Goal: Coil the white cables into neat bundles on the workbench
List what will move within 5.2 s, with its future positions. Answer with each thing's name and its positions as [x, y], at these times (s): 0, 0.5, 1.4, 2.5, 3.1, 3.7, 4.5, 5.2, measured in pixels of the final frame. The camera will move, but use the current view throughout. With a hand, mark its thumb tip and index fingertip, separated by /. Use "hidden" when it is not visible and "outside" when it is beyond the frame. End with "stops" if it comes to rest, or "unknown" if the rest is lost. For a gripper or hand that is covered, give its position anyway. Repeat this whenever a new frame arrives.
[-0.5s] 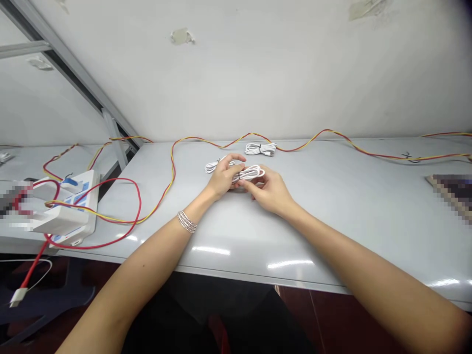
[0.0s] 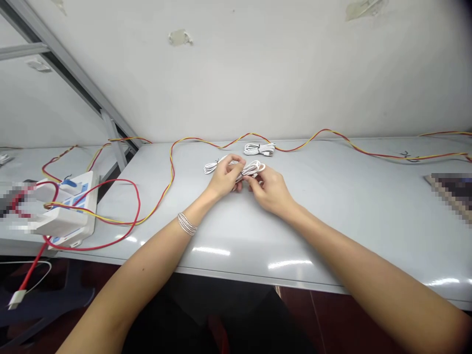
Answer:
left hand: [251, 161]/[243, 165] [256, 171]/[250, 168] [253, 168]/[249, 168] [256, 166]/[251, 170] [252, 162]/[248, 166] [255, 163]/[249, 175] [255, 169]/[253, 163] [254, 166]/[248, 160]
right hand: [247, 177]/[247, 180] [249, 175]/[247, 178] [247, 173]/[249, 173] [249, 174]/[249, 174] [246, 175]/[251, 169] [252, 172]/[248, 173] [251, 172]/[255, 176] [249, 172]/[252, 173]

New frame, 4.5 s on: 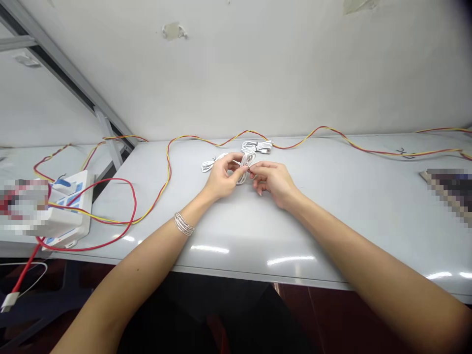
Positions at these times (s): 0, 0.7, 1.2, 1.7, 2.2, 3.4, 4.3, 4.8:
left hand: [252, 167]/[250, 160] [251, 163]/[245, 158] [250, 163]/[245, 159] [250, 163]/[249, 165] [251, 166]/[252, 167] [248, 175]/[249, 171] [256, 172]/[251, 163] [250, 172]/[251, 170]

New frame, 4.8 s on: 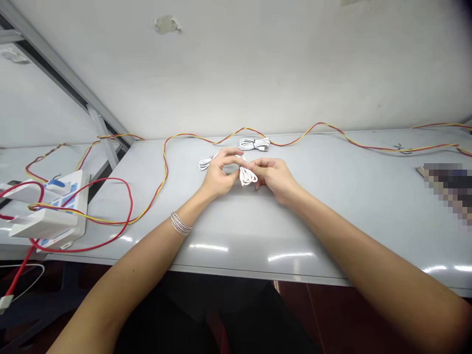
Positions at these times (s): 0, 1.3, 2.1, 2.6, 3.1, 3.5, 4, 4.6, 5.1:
coiled white cable bundle: [246, 172] [247, 165] [247, 161] [253, 158] [256, 154] stops
coiled white cable bundle: [209, 161] [209, 161] [212, 159] [214, 157] [217, 156] [232, 156] [242, 157] [246, 159] [246, 159]
black twist tie: hidden hidden hidden hidden hidden [230, 157] [240, 162] stops
left hand: [247, 169]/[248, 168] [245, 166]/[246, 162] [237, 157]/[237, 153] [216, 167]/[222, 152] [213, 166]/[220, 152] [233, 157]/[227, 142] [244, 163]/[234, 143] [237, 162]/[238, 158] [237, 160]/[239, 159]
right hand: [245, 167]/[248, 172] [249, 157]/[251, 157] [251, 166]/[251, 156] [266, 161]/[261, 154] [266, 158]/[268, 150] [251, 160]/[251, 161] [236, 172]/[237, 173] [237, 168]/[249, 175] [238, 168]/[248, 173]

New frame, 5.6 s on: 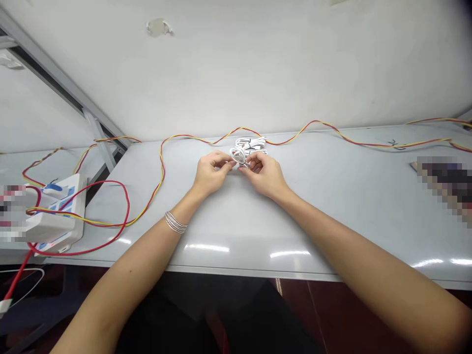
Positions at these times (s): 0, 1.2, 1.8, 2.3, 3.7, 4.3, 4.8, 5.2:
coiled white cable bundle: [239, 157] [237, 164] [237, 167] [241, 167] [239, 177] stops
left hand: [237, 162]/[237, 164] [230, 161]/[232, 164] [239, 166]/[237, 168] [238, 164]/[235, 168] [234, 154]/[229, 158] [236, 155]/[232, 162] [234, 161]/[234, 164] [236, 163]/[237, 167]
right hand: [239, 169]/[246, 165] [232, 169]/[253, 171] [246, 168]/[253, 169] [243, 158]/[249, 147] [237, 163]/[240, 168] [241, 164]/[244, 168] [242, 165]/[244, 170] [246, 163]/[246, 166]

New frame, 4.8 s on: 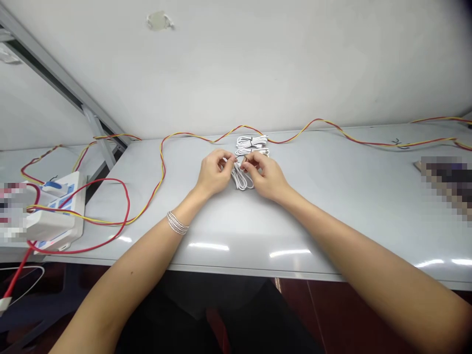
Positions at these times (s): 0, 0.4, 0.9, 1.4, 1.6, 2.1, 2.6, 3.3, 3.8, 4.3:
left hand: [236, 159]/[236, 163] [238, 161]/[239, 165] [247, 162]/[242, 166] [246, 163]/[240, 163] [245, 160]/[237, 162] [242, 163]/[237, 166] [244, 163]/[239, 164] [245, 159]/[240, 161] [248, 162]/[240, 163] [245, 163]/[240, 166]

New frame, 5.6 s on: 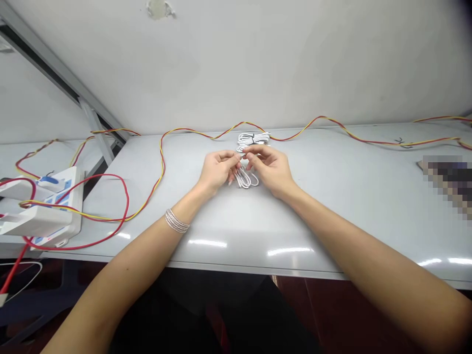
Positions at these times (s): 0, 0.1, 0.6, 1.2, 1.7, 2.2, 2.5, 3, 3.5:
black twist tie: [243, 154] [242, 154] [244, 156] [244, 160] [245, 158] [244, 161] [244, 162] [243, 155] [225, 155]
left hand: [246, 155]/[241, 162] [245, 155]/[240, 160] [245, 157]/[241, 160] [247, 161]/[243, 166] [245, 161]/[243, 164] [243, 162]/[242, 165] [242, 163]/[242, 165] [241, 159]/[240, 160] [223, 157]/[223, 157]
right hand: [245, 153]/[245, 154] [247, 147]/[247, 155] [243, 159]/[248, 166] [251, 161]/[252, 162] [244, 160]/[246, 162] [248, 165]/[246, 166] [245, 167]/[247, 171] [244, 160]/[250, 166] [241, 179]/[243, 174]

